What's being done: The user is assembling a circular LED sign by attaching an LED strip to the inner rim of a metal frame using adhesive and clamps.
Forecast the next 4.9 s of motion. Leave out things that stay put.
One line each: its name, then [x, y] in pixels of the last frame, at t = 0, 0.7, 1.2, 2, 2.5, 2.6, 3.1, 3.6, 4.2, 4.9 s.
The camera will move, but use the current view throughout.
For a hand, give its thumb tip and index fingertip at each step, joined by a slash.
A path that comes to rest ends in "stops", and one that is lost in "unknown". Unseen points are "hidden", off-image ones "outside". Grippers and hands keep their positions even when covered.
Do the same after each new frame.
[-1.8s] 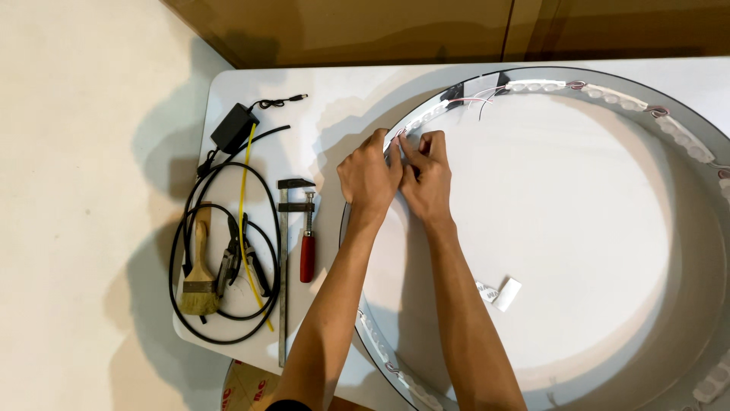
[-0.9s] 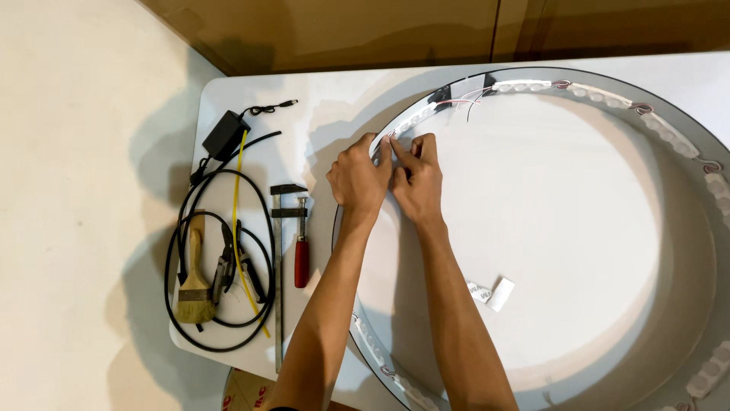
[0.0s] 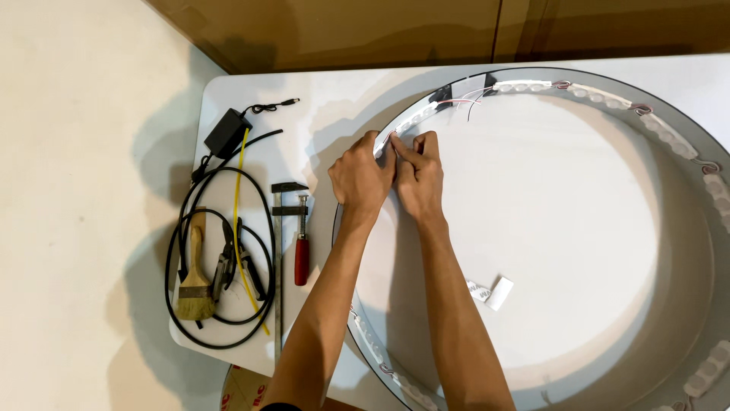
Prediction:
small white glue bottle: hidden hidden hidden outside outside outside outside [537, 167] [467, 154] [462, 147]
left hand: [387, 147]/[380, 143] [385, 145]/[378, 149] [387, 142]/[379, 148] [392, 140]/[379, 148] [389, 132]/[370, 154] [391, 134]/[373, 147] [401, 135]/[382, 142] [393, 139]/[382, 154] [393, 143]/[383, 142] [393, 140]/[380, 141]
right hand: [407, 166]/[392, 135] [405, 168]/[393, 129] [407, 167]/[394, 131] [441, 224]/[421, 190] outside outside outside [525, 181]/[520, 149] [466, 160]/[457, 146] [461, 149]/[452, 142]

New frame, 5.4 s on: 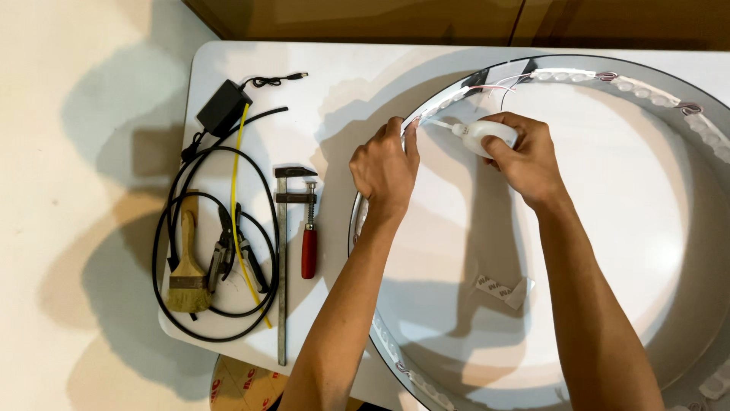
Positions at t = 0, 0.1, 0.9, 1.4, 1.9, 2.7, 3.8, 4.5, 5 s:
round metal sign frame with LED strip: [561, 247] [561, 247] [561, 247] [561, 247] [561, 247] [561, 247] [561, 247] [524, 288] [497, 272]
small white glue bottle: [486, 137] [485, 136] [492, 137] [510, 136] [501, 133] [500, 128] [604, 134] outside outside
left hand: [412, 126]/[398, 127] [412, 126]/[398, 128] [410, 130]/[397, 130] [438, 120]/[416, 113] [434, 118]/[415, 114] [435, 119]/[416, 113] [439, 148]/[415, 117] [346, 211]/[350, 204] [328, 283]/[326, 272]
right hand: [486, 139]/[476, 130] [486, 139]/[476, 130] [493, 141]/[483, 130] [511, 141]/[501, 126] [502, 141]/[492, 128] [500, 131]/[489, 121] [604, 139]/[593, 117] outside outside

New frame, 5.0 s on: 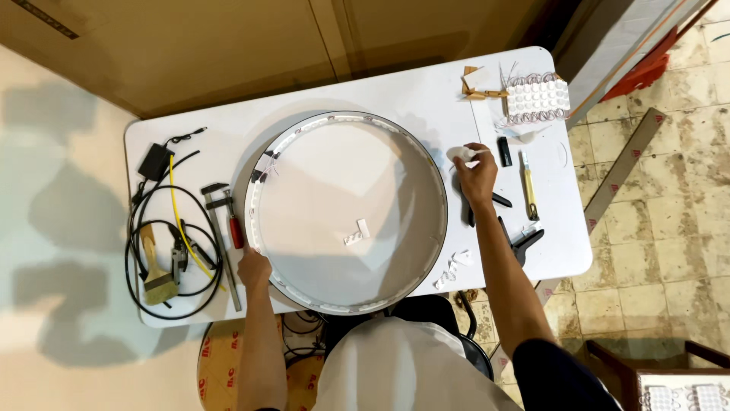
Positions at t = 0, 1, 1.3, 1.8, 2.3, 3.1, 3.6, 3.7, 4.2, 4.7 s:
round metal sign frame with LED strip: [346, 212] [346, 202] [333, 202] [341, 193] [344, 178] [339, 185] [332, 185] stops
small white glue bottle: [461, 154] [440, 141] [440, 141] [440, 141] [440, 141] hidden hidden hidden hidden hidden
black spring clamp with orange tips: [479, 203] [479, 203] [479, 203] [476, 194] [469, 203] [340, 276] [293, 294] [288, 291] [297, 279] [339, 280]
left hand: [254, 252]/[252, 249] [271, 269]/[267, 275] [310, 302]/[314, 307] [341, 296]/[347, 299] [380, 280]/[384, 285] [316, 261]/[346, 265] [268, 334]/[269, 278] [265, 333]/[269, 260] [266, 304]/[286, 256] [263, 309]/[282, 251]
right hand: [457, 157]/[467, 147] [422, 264]/[436, 237] [438, 207]/[437, 193] [464, 225]/[498, 196] [464, 243]/[477, 209] [302, 330]/[358, 254] [252, 328]/[293, 274] [245, 324]/[278, 274] [258, 300]/[289, 262] [255, 320]/[295, 253]

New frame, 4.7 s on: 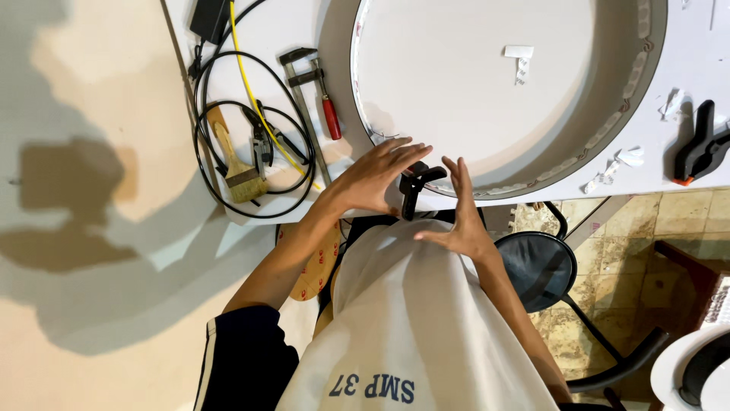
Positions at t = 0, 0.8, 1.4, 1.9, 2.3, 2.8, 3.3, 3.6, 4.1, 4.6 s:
round metal sign frame with LED strip: [509, 55] [518, 55] [532, 39] [529, 40] [515, 38] [507, 40] [529, 55] [524, 66] stops
left hand: [399, 222]/[431, 152] [415, 175]/[417, 156] [411, 181]/[402, 158] [454, 203]/[432, 179] [418, 186]/[416, 170] [418, 153]/[408, 149] [452, 181]/[425, 169] [473, 186]/[473, 175] [502, 192]/[489, 161] [517, 177]/[520, 135]
right hand: [410, 239]/[461, 156] [555, 170]/[570, 168] [599, 178]/[603, 171] [572, 155]/[568, 153] [620, 160]/[624, 137] [621, 144]/[655, 111] [642, 138]/[671, 111] [614, 163]/[628, 142] [584, 191]/[576, 155] [632, 173]/[653, 107]

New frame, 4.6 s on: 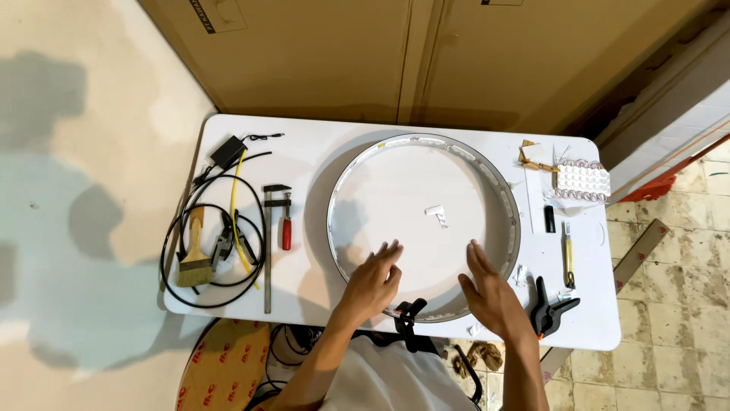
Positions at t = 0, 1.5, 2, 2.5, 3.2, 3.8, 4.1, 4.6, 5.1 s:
left hand: [395, 267]/[402, 245] [392, 325]/[394, 314] [390, 315]/[395, 306] [389, 318]/[386, 317] [391, 314]/[386, 317] [386, 310]/[383, 312] [387, 313]/[383, 314] stops
right hand: [460, 276]/[471, 243] [415, 330]/[412, 319] [408, 329]/[412, 320] [421, 331]/[418, 325] [409, 325]/[415, 315] [420, 347]/[414, 289] [409, 367]/[423, 292] [399, 359]/[414, 289] [413, 357]/[425, 295]

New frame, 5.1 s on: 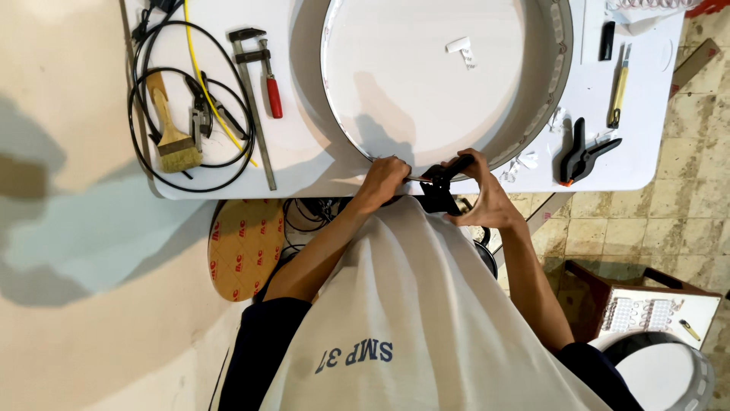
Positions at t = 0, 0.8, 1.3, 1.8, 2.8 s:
round metal sign frame with LED strip: [446, 62] [464, 48] [467, 52] [468, 49] [456, 53]
black spring clamp with orange tips: [441, 185] [624, 131] [579, 97] [572, 87] [589, 78]
left hand: [402, 173]/[395, 183] [415, 162]/[415, 153] [369, 142]/[370, 141] [370, 143]/[370, 144] [390, 177]/[370, 158]
right hand: [442, 221]/[456, 153] [641, 102]/[643, 101] [571, 97]/[617, 79] [586, 75]/[612, 64] [484, 155]/[511, 146]

